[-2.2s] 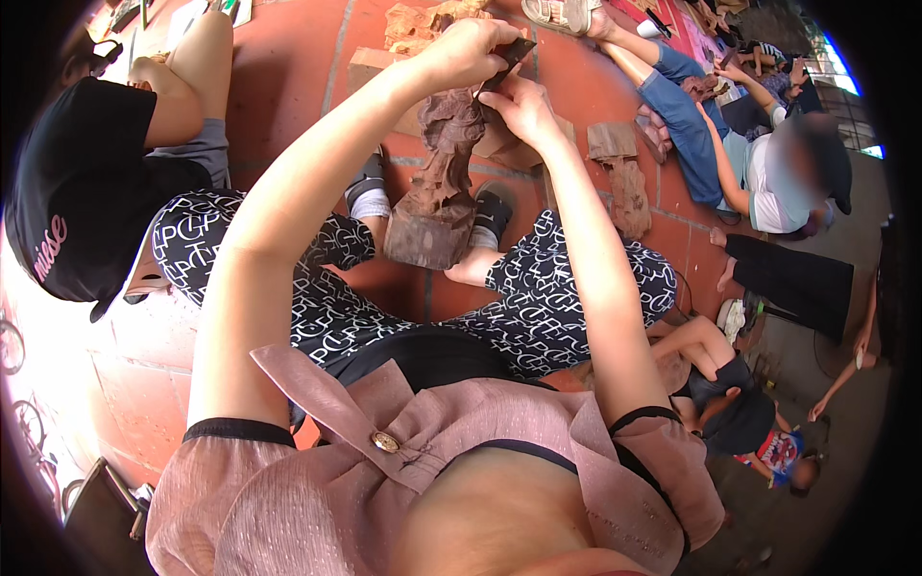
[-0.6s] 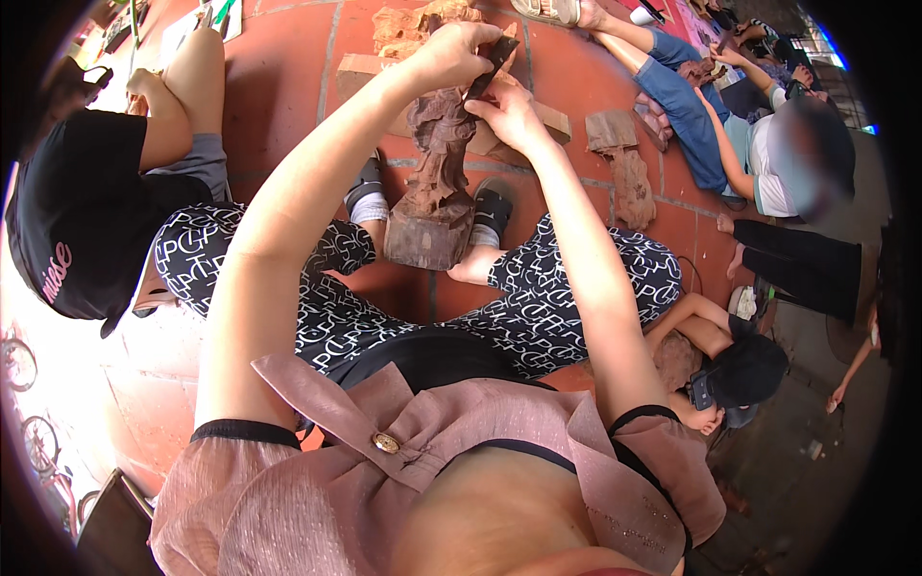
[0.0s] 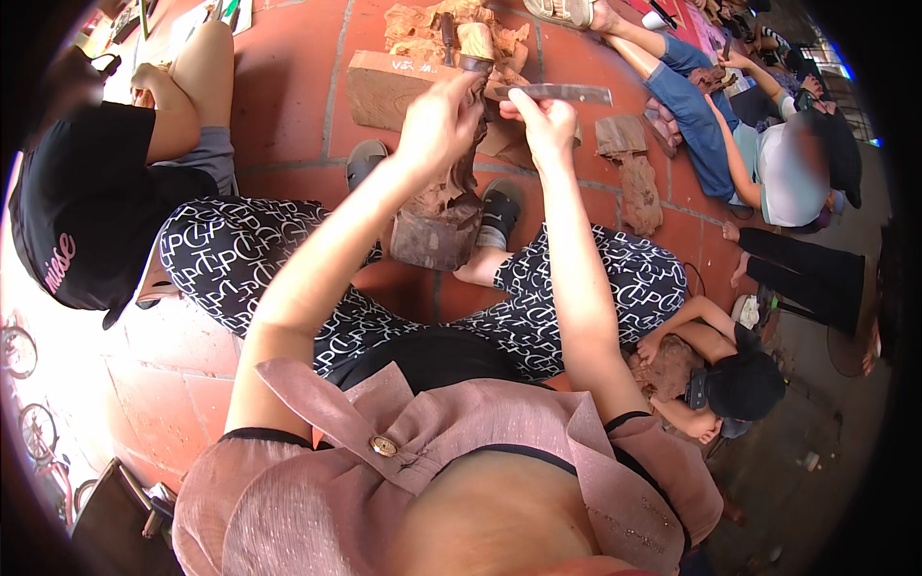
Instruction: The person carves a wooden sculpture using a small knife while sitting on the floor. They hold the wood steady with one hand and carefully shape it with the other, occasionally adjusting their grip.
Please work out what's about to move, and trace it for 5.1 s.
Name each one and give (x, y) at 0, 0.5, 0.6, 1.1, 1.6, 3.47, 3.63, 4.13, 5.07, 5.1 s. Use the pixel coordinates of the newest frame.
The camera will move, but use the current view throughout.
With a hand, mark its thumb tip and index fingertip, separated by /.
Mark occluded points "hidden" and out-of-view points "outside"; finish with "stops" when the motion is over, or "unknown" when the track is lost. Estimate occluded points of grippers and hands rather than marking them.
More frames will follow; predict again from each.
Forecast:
dark brown wooden sculpture: (452, 187) (451, 155) (451, 155) (451, 155) (451, 155) (451, 155) (451, 155) (451, 155) (452, 167) (452, 167)
flat metal carving blade: (555, 94) (540, 125) (526, 114) hidden hidden hidden hidden (566, 116) (535, 130) (535, 132)
left hand: (478, 107)/(476, 74) (519, 183)/(533, 142) (563, 163)/(576, 115) (573, 152)/(583, 128) (551, 155)/(571, 133) (541, 130)/(566, 107) (542, 125)/(560, 97) (443, 136)/(385, 108) (441, 120)/(445, 125) (441, 119)/(446, 125)
right hand: (513, 91)/(515, 95) (491, 116)/(496, 113) (494, 120)/(498, 116) (492, 134)/(496, 130) (487, 136)/(491, 132) (457, 97)/(457, 95) (458, 96)/(458, 94) (532, 102)/(529, 104) (514, 119)/(505, 120) (513, 122)/(502, 123)

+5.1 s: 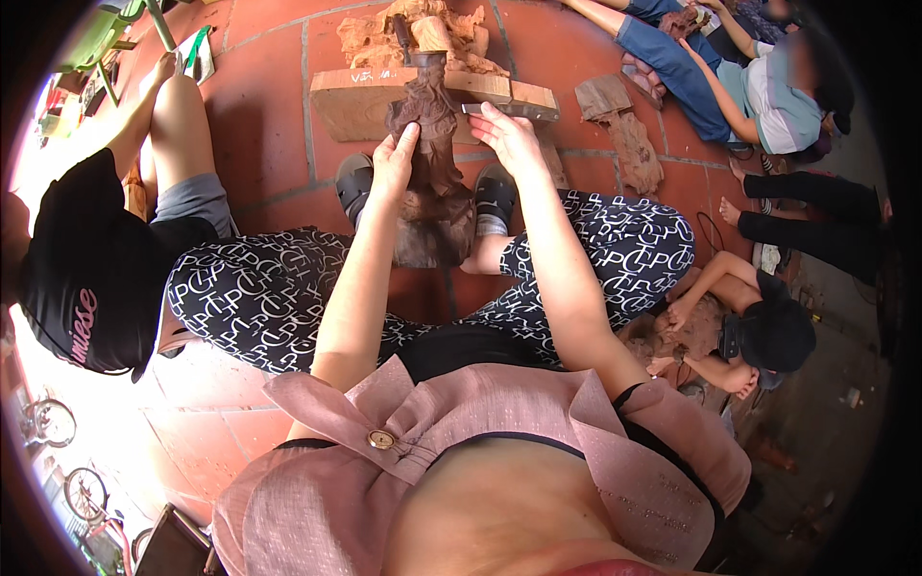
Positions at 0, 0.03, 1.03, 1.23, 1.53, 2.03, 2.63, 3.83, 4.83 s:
flat metal carving blade: (510, 111) (511, 113) (503, 140) (500, 139) (519, 116) (460, 53) (431, 50) (422, 53) (428, 40)
left hand: (414, 122)/(421, 125) (414, 121)/(421, 125) (415, 109)/(425, 108) (412, 106)/(426, 104) (389, 113)/(392, 117) (433, 50)/(434, 29) (439, 61)/(423, 65) (429, 64)/(413, 61) (440, 50)/(420, 48)
right hand: (487, 105)/(479, 108) (486, 108)/(478, 111) (480, 133)/(465, 130) (477, 137)/(465, 127) (481, 116)/(480, 114) (429, 86)/(429, 77) (428, 102)/(429, 87) (421, 101)/(421, 87) (425, 90)/(428, 80)

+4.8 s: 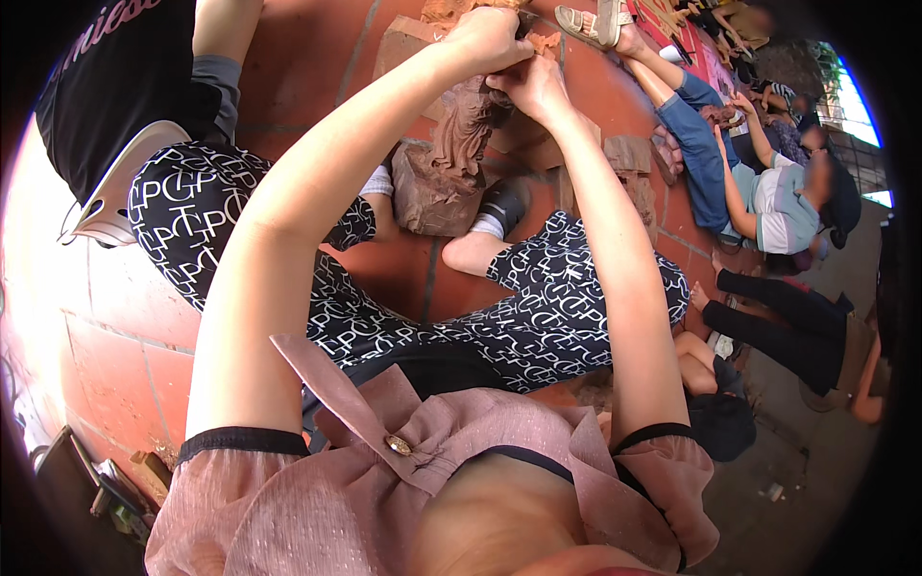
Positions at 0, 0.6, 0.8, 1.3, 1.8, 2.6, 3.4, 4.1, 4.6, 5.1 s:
dark brown wooden sculpture: (457, 147) (457, 147) (457, 147) (457, 147) (457, 147) (468, 137) (474, 111) (467, 132) stops
flat metal carving blade: (519, 35) (528, 42) (529, 42) (531, 40) (551, 50) (545, 92) (598, 111) (542, 91) (563, 86) (547, 84)
left hand: (528, 48)/(506, 39) (530, 59)/(509, 46) (531, 60)/(509, 48) (531, 61)/(511, 50) (554, 64)/(541, 44) (476, 111)/(439, 87) (509, 142)/(494, 93) (476, 161)/(438, 114) unknown
right hand: (492, 80)/(497, 72) (498, 86)/(503, 74) (497, 86)/(504, 74) (496, 85)/(504, 77) (503, 76)/(517, 68) (500, 88)/(511, 84) (561, 81)/(564, 81) (497, 89)/(505, 84) (513, 77)/(516, 79) (502, 84)/(508, 84)

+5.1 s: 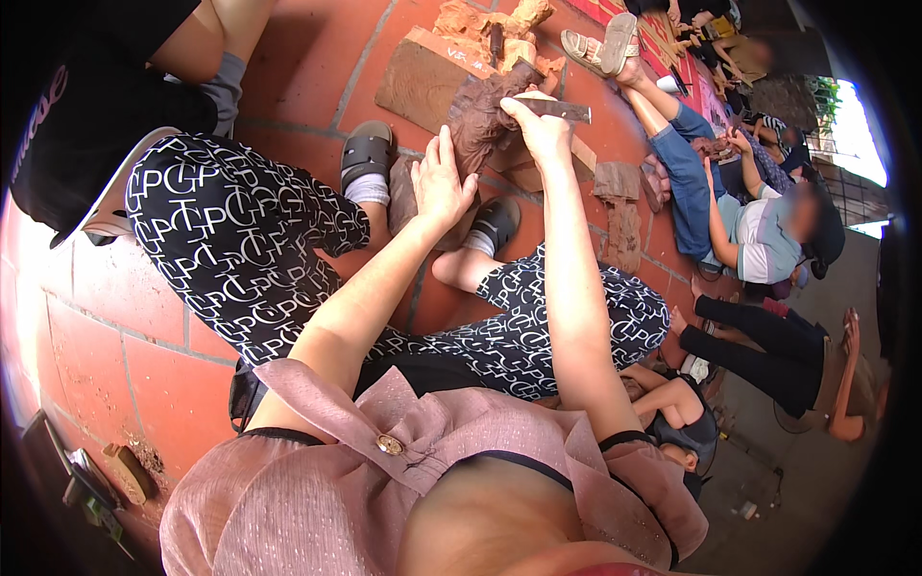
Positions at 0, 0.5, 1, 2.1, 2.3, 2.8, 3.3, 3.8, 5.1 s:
flat metal carving blade: (550, 108) (551, 113) (537, 112) (546, 108) (537, 110) (580, 93) (547, 77) (552, 80) (537, 84)
right hand: (507, 104)/(512, 105) (510, 106)/(513, 110) (499, 107)/(506, 112) (501, 102)/(509, 102) (496, 102)/(508, 104) (536, 80)/(543, 81) (509, 82)/(524, 69) (514, 81)/(531, 59) (504, 88)/(522, 72)

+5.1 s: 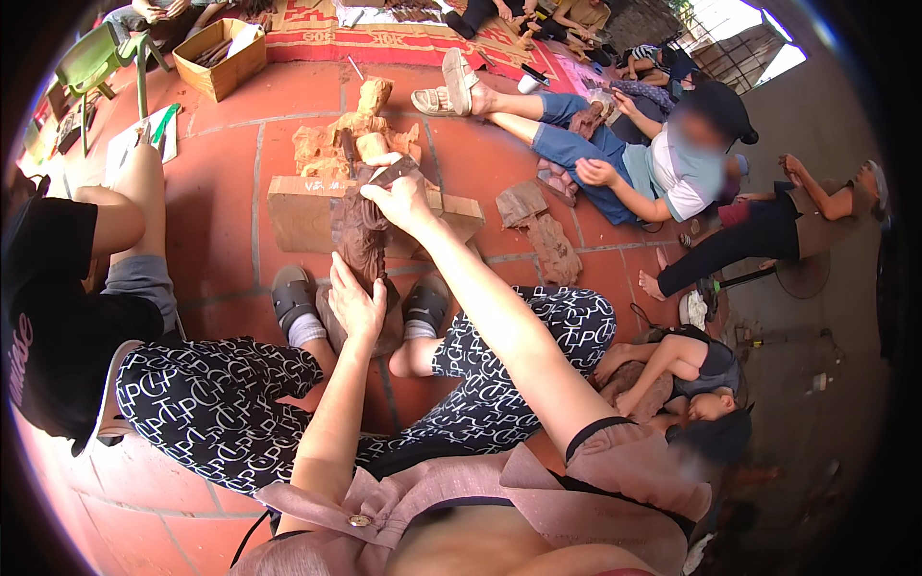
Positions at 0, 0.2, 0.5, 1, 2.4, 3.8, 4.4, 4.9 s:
flat metal carving blade: (389, 174) (387, 175) (386, 180) (420, 162) (406, 166) (394, 147) (384, 125) (385, 120)
left hand: (378, 282)/(333, 254) (376, 280)/(331, 253) (377, 285)/(332, 255) (356, 267)/(313, 246) (418, 231)/(363, 186) (408, 220)/(372, 176) (382, 135)/(370, 132) (386, 128)/(376, 124)
right hand: (364, 193)/(372, 171) (364, 191)/(373, 169) (364, 200)/(373, 185) (395, 160)/(398, 161) (376, 180)/(383, 173) (375, 157)/(379, 159) (361, 165)/(363, 150) (358, 168)/(366, 145)

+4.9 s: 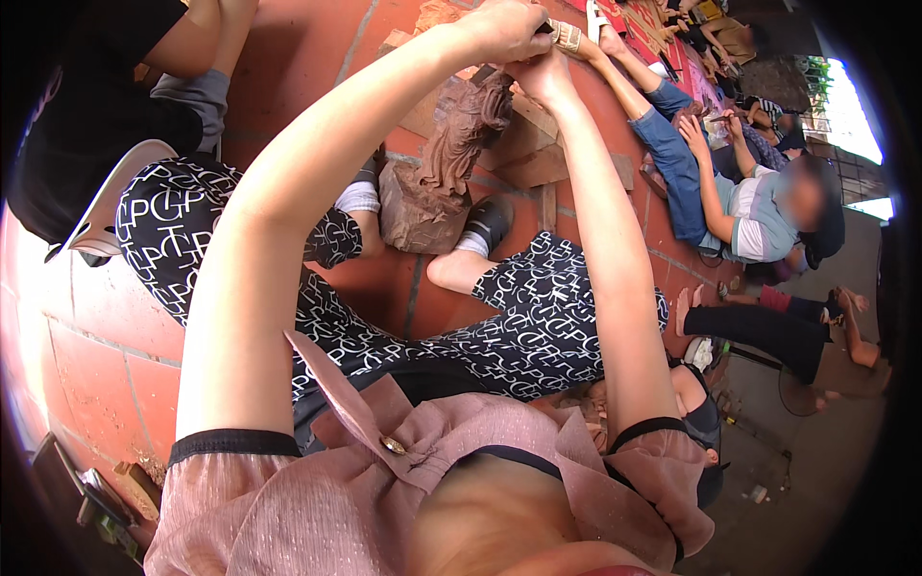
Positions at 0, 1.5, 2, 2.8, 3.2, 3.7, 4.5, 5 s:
flat metal carving blade: (545, 29) (537, 24) (546, 25) (529, 42) (519, 36) (506, 23) (501, 14) (503, 17)
left hand: (547, 35)/(535, 27) (543, 26)/(540, 1) (548, 36)/(535, 28) (536, 45)/(527, 34) (534, 39)/(521, 29) (519, 32)/(502, 25) (515, 29)/(495, 24) (514, 25)/(492, 23)

